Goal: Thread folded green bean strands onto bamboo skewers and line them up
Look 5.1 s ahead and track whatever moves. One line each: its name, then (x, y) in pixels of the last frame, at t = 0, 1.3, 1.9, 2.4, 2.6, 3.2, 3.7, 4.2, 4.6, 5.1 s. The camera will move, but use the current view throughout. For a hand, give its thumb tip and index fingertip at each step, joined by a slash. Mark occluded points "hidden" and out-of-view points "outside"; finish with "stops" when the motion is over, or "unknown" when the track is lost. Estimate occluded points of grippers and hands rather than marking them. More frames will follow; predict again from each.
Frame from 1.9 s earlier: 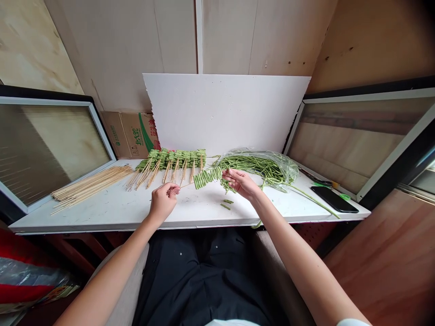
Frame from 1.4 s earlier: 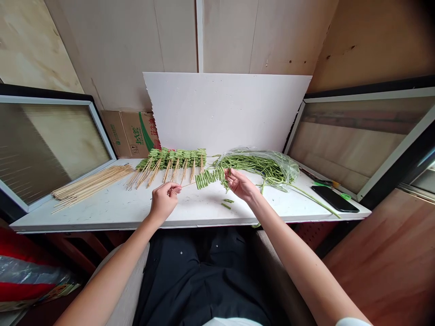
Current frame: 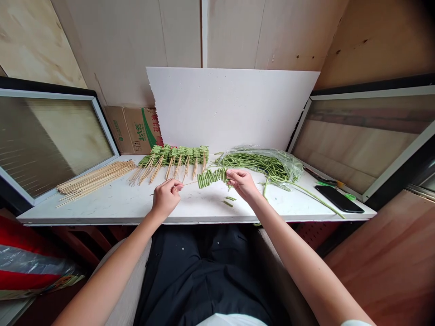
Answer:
short green bean piece: (230, 198) (230, 198) (227, 199) (230, 184) (231, 172) (228, 171) (228, 172) (227, 173) (226, 175) (223, 175)
right hand: (227, 172)/(228, 174) (228, 201)/(227, 200) (229, 208)/(230, 205) (230, 187)/(230, 186) (234, 173)/(231, 172) (232, 169)/(230, 168) (231, 169)/(230, 170) (230, 171)/(228, 172) (228, 172)/(227, 173) (225, 174)/(226, 175)

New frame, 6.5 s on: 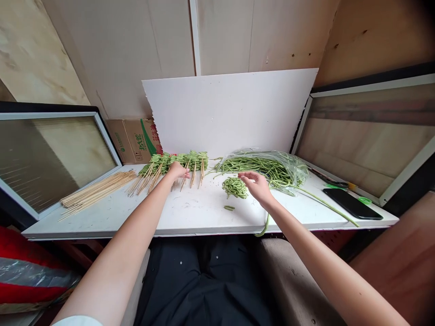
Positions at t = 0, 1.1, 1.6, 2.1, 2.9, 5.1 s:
right hand: (240, 175)/(238, 175) (243, 186)/(240, 187) (238, 188)/(236, 189) (226, 208)/(227, 205) (227, 206)/(227, 208) (229, 204)/(231, 203)

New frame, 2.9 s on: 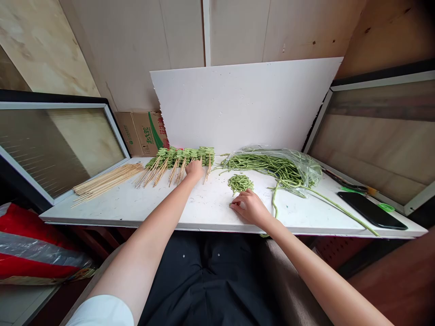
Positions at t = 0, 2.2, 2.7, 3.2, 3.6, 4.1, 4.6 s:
thin bamboo skewer: hidden hidden hidden (101, 174) (59, 208) (78, 204) (118, 202)
short green bean piece: hidden hidden hidden hidden (238, 192) (242, 189) (241, 179)
left hand: (205, 171)/(201, 170) (93, 192)/(93, 192) (98, 190)/(94, 190) (89, 190)/(88, 193) (49, 223)/(48, 224) (58, 219)/(50, 225) unknown
right hand: (232, 204)/(232, 206) (235, 202)/(236, 201) (236, 202)/(237, 202) (235, 198)/(235, 197) (238, 193)/(238, 192) (241, 191)/(241, 189) (241, 178)/(243, 179)

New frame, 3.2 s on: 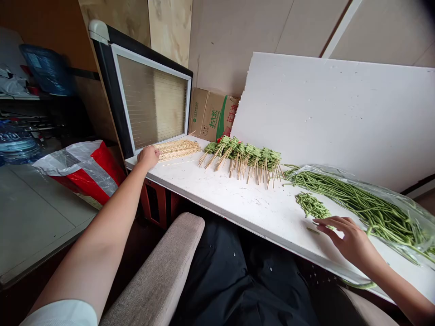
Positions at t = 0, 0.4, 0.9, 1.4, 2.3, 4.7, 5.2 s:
thin bamboo skewer: (173, 142) (149, 163) (158, 164) (196, 177) (299, 211) (146, 159) (176, 151)
short green bean piece: hidden (332, 221) (345, 221) (367, 213) (329, 204) (348, 200) (353, 200)
left hand: (161, 153)/(158, 156) (143, 173)/(138, 172) (146, 172)/(137, 174) unknown
right hand: (319, 225)/(313, 222) (336, 223)/(328, 220) (348, 225)/(339, 220) (374, 213)/(365, 213) (343, 203)/(326, 201) (357, 202)/(342, 197) (361, 201)/(347, 197)

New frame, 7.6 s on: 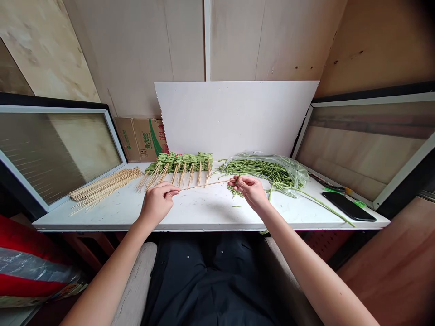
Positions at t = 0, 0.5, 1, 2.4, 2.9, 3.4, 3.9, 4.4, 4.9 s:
thin bamboo skewer: (198, 186) (198, 187) (202, 185) (203, 187) (203, 188) (210, 189) (213, 193) stops
short green bean piece: (237, 179) (236, 180) (238, 175) (236, 177) (234, 178) (225, 185) (218, 192) stops
left hand: (173, 190)/(181, 192) (171, 191)/(181, 193) (176, 190)/(183, 191) (177, 193)/(185, 195) (179, 194)/(186, 197) (185, 196)/(191, 199) (190, 198)/(196, 202) (192, 199)/(196, 203) (190, 203)/(193, 211)
right hand: (237, 179)/(234, 179) (236, 180)/(234, 180) (240, 174)/(237, 174) (237, 177)/(236, 179) (235, 179)/(234, 182) (226, 185)/(226, 188) (218, 192)/(218, 195) (215, 191)/(216, 195) (219, 190)/(218, 193)

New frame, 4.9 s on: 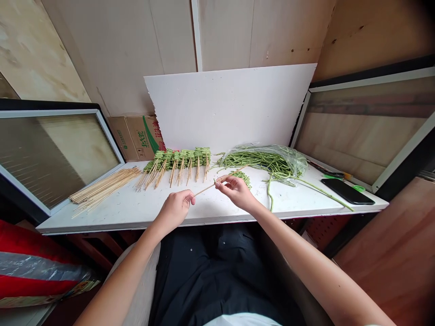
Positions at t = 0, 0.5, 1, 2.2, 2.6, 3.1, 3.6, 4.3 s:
left hand: (189, 198)/(192, 205) (198, 194)/(195, 198) (195, 194)/(195, 205) (187, 190)/(190, 198) (186, 191)/(189, 197) (185, 191)/(187, 198) (178, 192)/(184, 194) (178, 191)/(184, 194)
right hand: (216, 183)/(216, 186) (220, 181)/(220, 183) (224, 178)/(220, 179) (245, 167)/(242, 166) (247, 163)/(241, 162) (246, 165)/(240, 164) (244, 167)/(240, 167) (241, 165)/(240, 166)

